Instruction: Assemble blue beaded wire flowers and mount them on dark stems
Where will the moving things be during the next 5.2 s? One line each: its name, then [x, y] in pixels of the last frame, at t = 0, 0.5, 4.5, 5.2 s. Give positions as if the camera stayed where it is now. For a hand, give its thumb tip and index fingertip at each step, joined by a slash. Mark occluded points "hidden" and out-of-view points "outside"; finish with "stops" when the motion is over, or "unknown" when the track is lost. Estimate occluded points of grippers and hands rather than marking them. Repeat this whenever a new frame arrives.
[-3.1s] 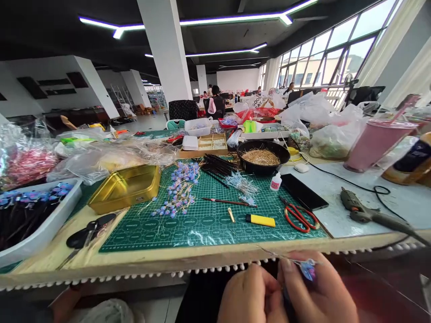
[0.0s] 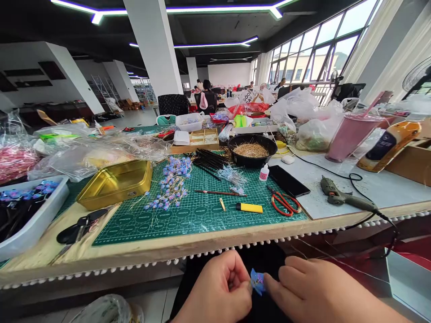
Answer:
blue beaded wire flower sprig: [258, 282] [259, 271] [248, 231] [278, 253]
left hand: [242, 292]/[244, 288] [247, 276]/[247, 280] [234, 232]/[236, 241] [252, 261]/[262, 271]

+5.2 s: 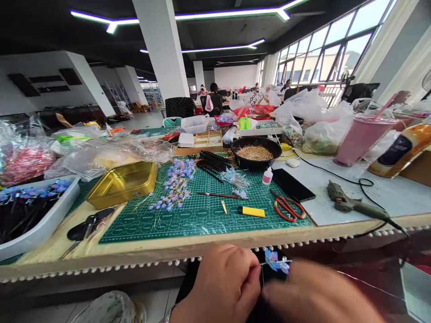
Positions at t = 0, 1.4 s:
blue beaded wire flower sprig: [275, 261] [265, 263]
left hand: [248, 267]/[258, 278] [236, 263]/[248, 279]
right hand: [267, 266]/[261, 269] [246, 283]/[260, 307]

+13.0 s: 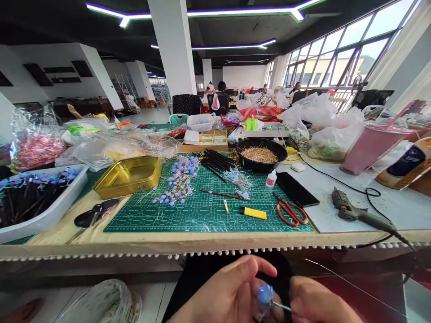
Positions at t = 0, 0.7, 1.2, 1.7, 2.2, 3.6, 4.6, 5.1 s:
blue beaded wire flower sprig: [267, 298] [264, 297] [246, 299] [252, 264] [257, 237] [251, 298] [251, 294] [267, 264]
left hand: [254, 257]/[275, 275] [291, 314]/[270, 290] [252, 295]/[251, 304] [233, 257]/[245, 261] [242, 239]/[255, 238] [252, 297]/[248, 273] [254, 299]/[253, 274] [261, 285]/[259, 265]

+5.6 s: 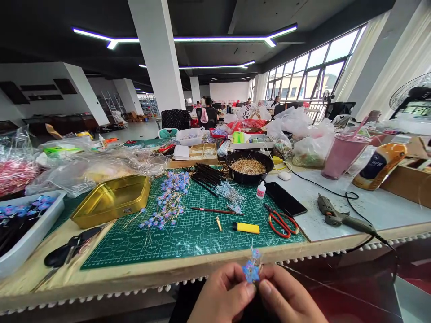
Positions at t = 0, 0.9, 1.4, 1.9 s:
blue beaded wire flower sprig: [252, 268] [239, 170] [245, 161] [248, 152]
red-handled scissors: [281, 223] [277, 200] [264, 187] hidden
left hand: [256, 280]/[247, 286] [242, 179]/[242, 179] [247, 169]/[248, 167] [250, 154]/[251, 158]
right hand: [261, 268]/[254, 275] [258, 194]/[262, 198] [248, 182]/[256, 186] unknown

